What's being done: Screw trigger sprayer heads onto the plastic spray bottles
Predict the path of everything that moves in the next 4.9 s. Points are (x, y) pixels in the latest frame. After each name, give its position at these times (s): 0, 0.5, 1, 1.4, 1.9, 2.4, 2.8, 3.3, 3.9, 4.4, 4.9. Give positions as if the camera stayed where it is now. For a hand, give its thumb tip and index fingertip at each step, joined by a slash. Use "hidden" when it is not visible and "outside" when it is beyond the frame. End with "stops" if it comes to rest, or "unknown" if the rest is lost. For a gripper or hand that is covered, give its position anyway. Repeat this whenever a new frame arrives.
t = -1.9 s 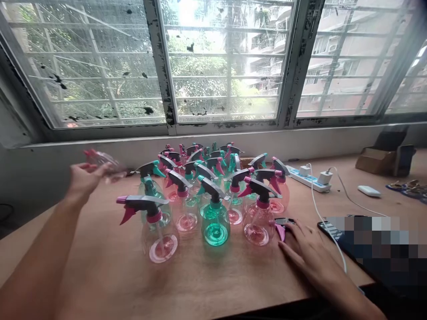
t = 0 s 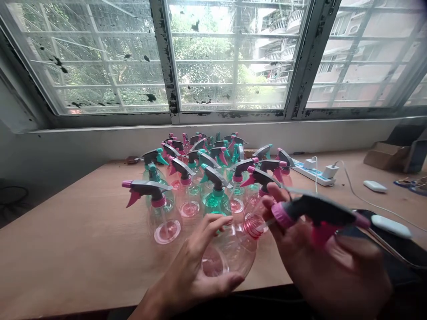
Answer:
clear pink plastic bottle: (230, 249) (220, 252) (219, 255) (219, 257) (220, 252) (222, 250) (224, 250) (220, 254) stops
pink and black trigger sprayer head: (319, 216) (275, 246) (267, 255) (268, 255) (269, 250) (269, 249) (271, 248) (271, 252) stops
left hand: (239, 279)/(236, 222) (234, 285)/(224, 226) (224, 270)/(218, 231) (212, 250)/(212, 222) (219, 275)/(207, 226) (213, 273)/(199, 216) (213, 275)/(199, 218) (207, 271)/(202, 221) (204, 260)/(204, 223) (207, 256)/(206, 225) (207, 257)/(206, 224)
right hand: (339, 223)/(308, 197) (265, 263)/(244, 240) (253, 270)/(245, 247) (249, 261)/(251, 252) (251, 254)/(252, 247) (252, 255)/(253, 243) (254, 249)/(254, 242) (252, 261)/(252, 249) stops

